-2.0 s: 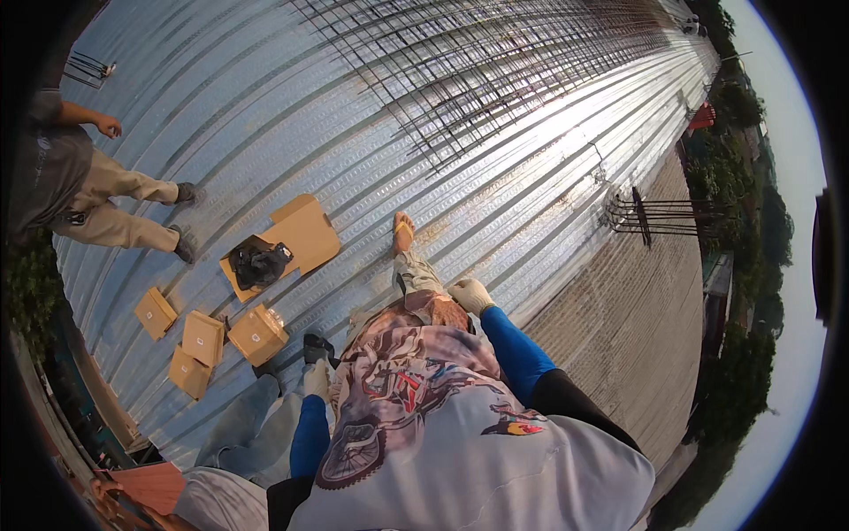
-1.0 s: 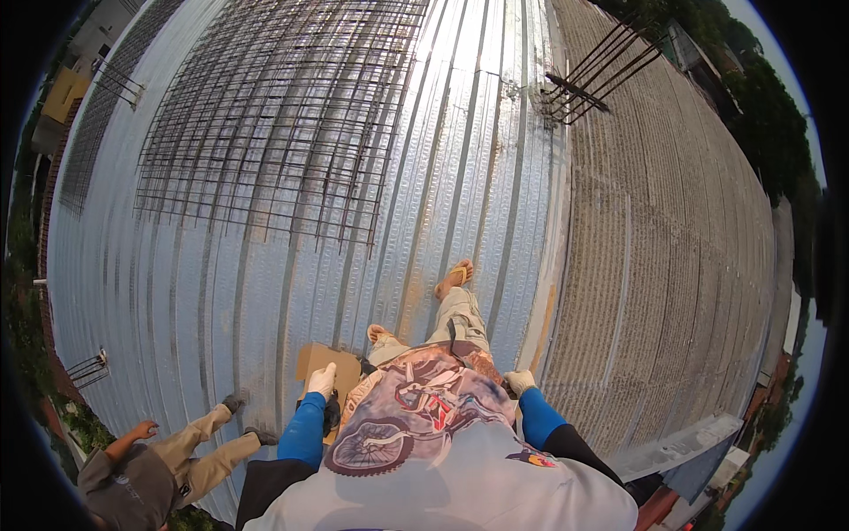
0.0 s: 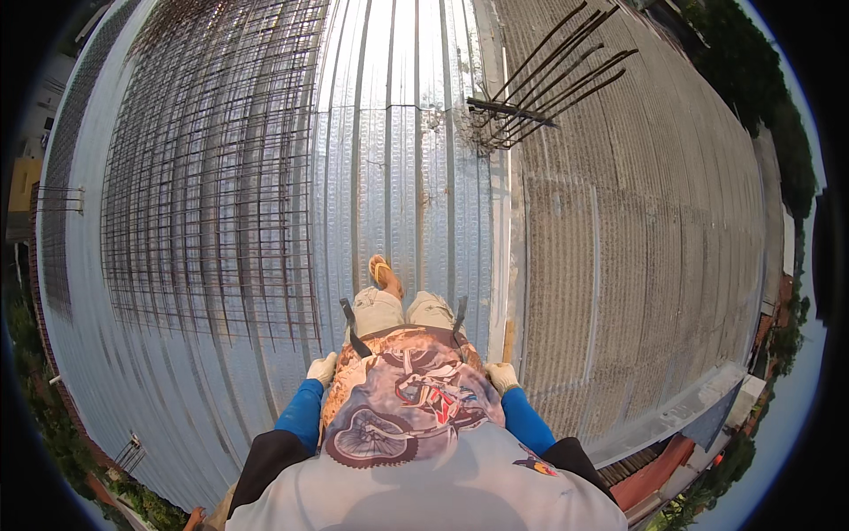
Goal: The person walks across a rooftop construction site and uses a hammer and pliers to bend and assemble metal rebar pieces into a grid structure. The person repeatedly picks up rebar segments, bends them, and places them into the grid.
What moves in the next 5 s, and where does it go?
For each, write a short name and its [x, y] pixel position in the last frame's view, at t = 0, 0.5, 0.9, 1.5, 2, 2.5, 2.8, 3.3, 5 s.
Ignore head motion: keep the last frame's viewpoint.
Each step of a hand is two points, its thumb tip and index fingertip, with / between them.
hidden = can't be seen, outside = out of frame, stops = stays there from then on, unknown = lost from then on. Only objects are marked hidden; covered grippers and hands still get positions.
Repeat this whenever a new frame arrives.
left hand: [329, 354]/[327, 364] [304, 184]/[311, 200] [325, 201]/[329, 217] outside/[331, 12] [350, 4]/[349, 16] outside outside outside outside
right hand: [485, 361]/[484, 367] [479, 210]/[478, 220] [480, 106]/[480, 114] [460, 41]/[459, 48] outside outside outside outside outside

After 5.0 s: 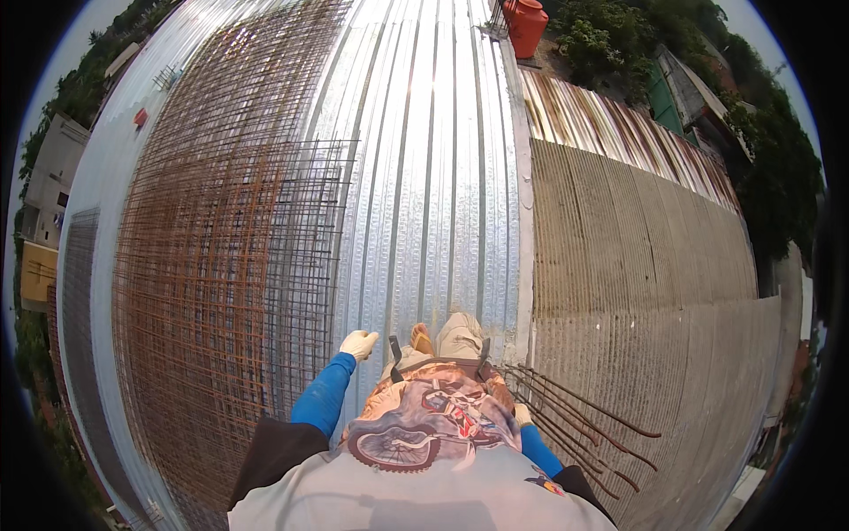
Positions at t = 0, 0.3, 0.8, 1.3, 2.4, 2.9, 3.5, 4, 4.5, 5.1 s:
left hand: [375, 340]/[371, 350] [383, 257]/[381, 270] [376, 201]/[376, 216] [376, 95]/[376, 108] [375, 39]/[376, 48] outside/[363, 6] outside outside outside outside
right hand: [499, 407]/[501, 409] [511, 310]/[513, 319] [499, 128]/[501, 136] [505, 135]/[509, 144] [463, 22]/[464, 28] [446, 5]/[447, 10] outside outside outside outside

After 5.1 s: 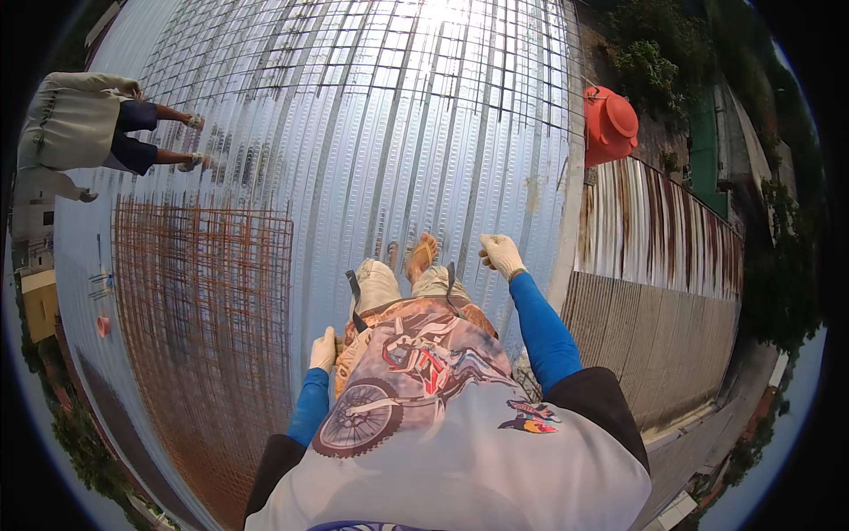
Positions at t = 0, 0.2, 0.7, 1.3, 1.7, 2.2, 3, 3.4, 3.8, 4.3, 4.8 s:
left hand: [325, 330]/[337, 344] [320, 255]/[335, 271] [339, 207]/[340, 229] [383, 100]/[384, 120] [425, 176]/[419, 197] [436, 146]/[430, 165] [440, 166]/[451, 177] [506, 209]/[515, 220] [480, 184]/[486, 197] [461, 168]/[467, 184] [474, 167]/[484, 181]
right hand: [481, 237]/[481, 245] [489, 194]/[488, 203] [510, 258]/[507, 272] [541, 198]/[537, 210] [574, 194]/[571, 205] [557, 119]/[555, 129] [525, 74]/[530, 81] [497, 69]/[503, 74] [495, 71]/[502, 77] [523, 86]/[529, 95] [514, 82]/[521, 88]

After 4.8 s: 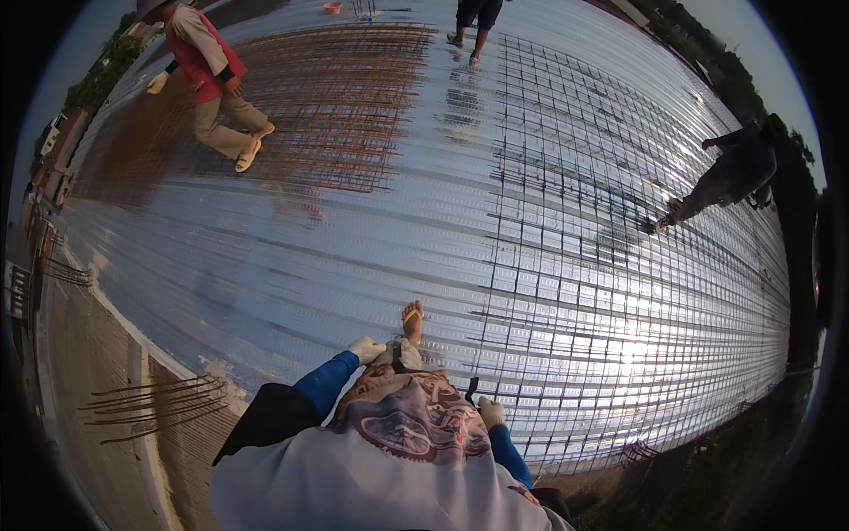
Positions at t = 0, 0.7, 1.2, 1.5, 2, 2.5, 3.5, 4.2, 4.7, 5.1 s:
left hand: [383, 348]/[372, 358] [370, 363]/[367, 375] [380, 359]/[371, 366] [369, 350]/[363, 348] [385, 326]/[390, 326] [346, 356]/[344, 359] [350, 295]/[349, 305] [389, 164]/[384, 169] [417, 218]/[409, 218] [429, 278]/[423, 273]
right hand: [482, 396]/[478, 404] [479, 348]/[479, 356] [486, 379]/[488, 380] [479, 400]/[482, 394] [470, 416]/[469, 410] [483, 385]/[480, 390] [497, 273]/[498, 285] [438, 333]/[431, 342] [342, 338]/[331, 335] [310, 372]/[300, 367]

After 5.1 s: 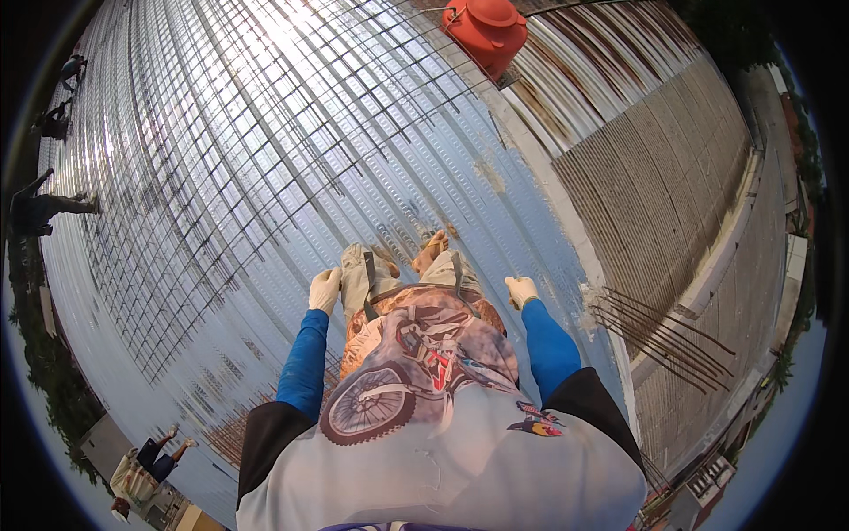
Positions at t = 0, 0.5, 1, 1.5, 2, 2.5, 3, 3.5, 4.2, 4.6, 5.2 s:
short dark rebar piece: [497, 130] [497, 130] [497, 130] [497, 130] [498, 128] [464, 123] [381, 131] [290, 177] [226, 247] [203, 286] [167, 347]
left hand: [338, 271]/[341, 277] [388, 238]/[386, 253] [429, 185]/[417, 191] [427, 204]/[406, 205] [428, 213]/[409, 211] [472, 204]/[459, 212] [426, 268]/[428, 277] [430, 274]/[443, 276] [329, 359]/[341, 358] [257, 398]/[264, 394] [252, 396]/[259, 391]
right hand: [506, 278]/[509, 289] [503, 186]/[505, 195] [514, 153]/[516, 159] [503, 147]/[506, 150] [505, 138]/[509, 139] [476, 131]/[483, 129] [396, 131]/[404, 129] [296, 168]/[307, 164] [228, 244]/[234, 240] [202, 287]/[206, 277] [167, 347]/[168, 340]

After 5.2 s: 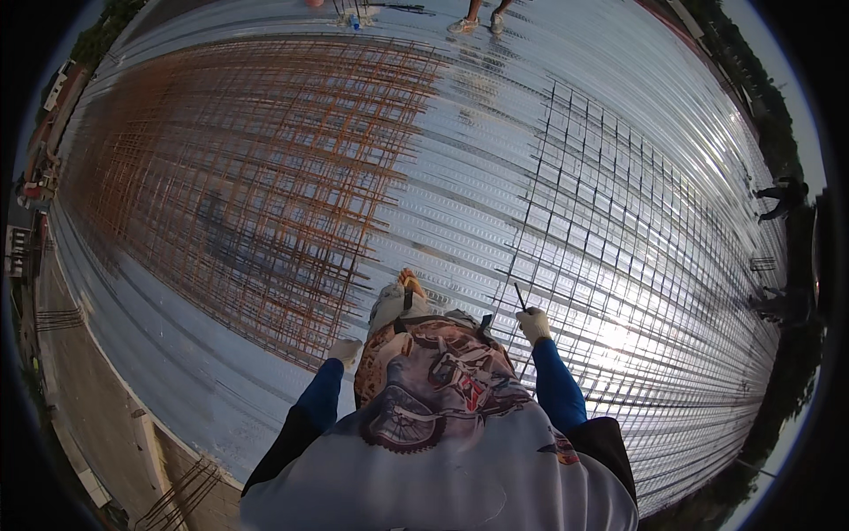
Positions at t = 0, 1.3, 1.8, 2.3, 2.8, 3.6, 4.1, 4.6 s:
short dark rebar piece: [521, 300] [530, 69] [502, 19] [471, 0] outside [425, 5] [421, 29] [421, 29]
left hand: [361, 343]/[359, 348] [450, 131]/[445, 144] [431, 18]/[426, 27] [478, 49]/[481, 57] [442, 4]/[442, 12] outside/[419, 3] stops
right hand: [518, 313]/[520, 317] [537, 74]/[536, 76] [506, 20]/[506, 23] [475, 2]/[477, 4] outside [432, 1]/[435, 3] [430, 23]/[430, 24] [429, 25]/[430, 24]

